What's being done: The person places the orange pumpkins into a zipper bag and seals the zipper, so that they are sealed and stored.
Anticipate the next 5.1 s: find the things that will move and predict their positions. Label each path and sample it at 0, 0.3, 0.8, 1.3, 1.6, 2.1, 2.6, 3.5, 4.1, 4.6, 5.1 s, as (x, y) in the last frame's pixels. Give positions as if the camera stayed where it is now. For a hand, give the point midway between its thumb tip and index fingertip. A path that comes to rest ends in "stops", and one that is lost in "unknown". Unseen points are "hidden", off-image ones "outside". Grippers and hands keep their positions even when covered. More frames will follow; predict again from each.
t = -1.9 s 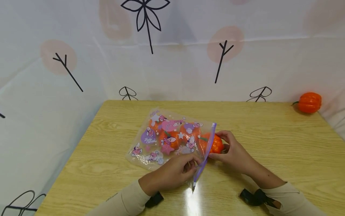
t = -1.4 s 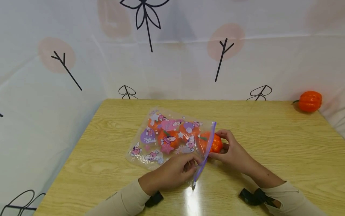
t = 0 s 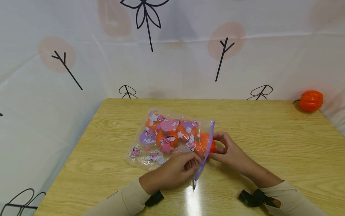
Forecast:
small orange pumpkin: (204, 145) (203, 143) (200, 143) (200, 142) (200, 141) (199, 141) (199, 141) (197, 140) (193, 138) (192, 139) (190, 140)

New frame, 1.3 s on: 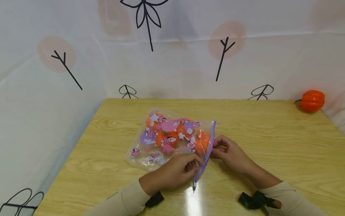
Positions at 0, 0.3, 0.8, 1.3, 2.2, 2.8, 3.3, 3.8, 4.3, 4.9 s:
small orange pumpkin: (201, 142) (200, 142) (200, 141) (199, 141) (198, 140) (194, 139) (193, 140) (191, 141) stops
right hand: (217, 149) (217, 148) (217, 149) (216, 148) (214, 148) (212, 148) (212, 149) (213, 146) (216, 143) (246, 128)

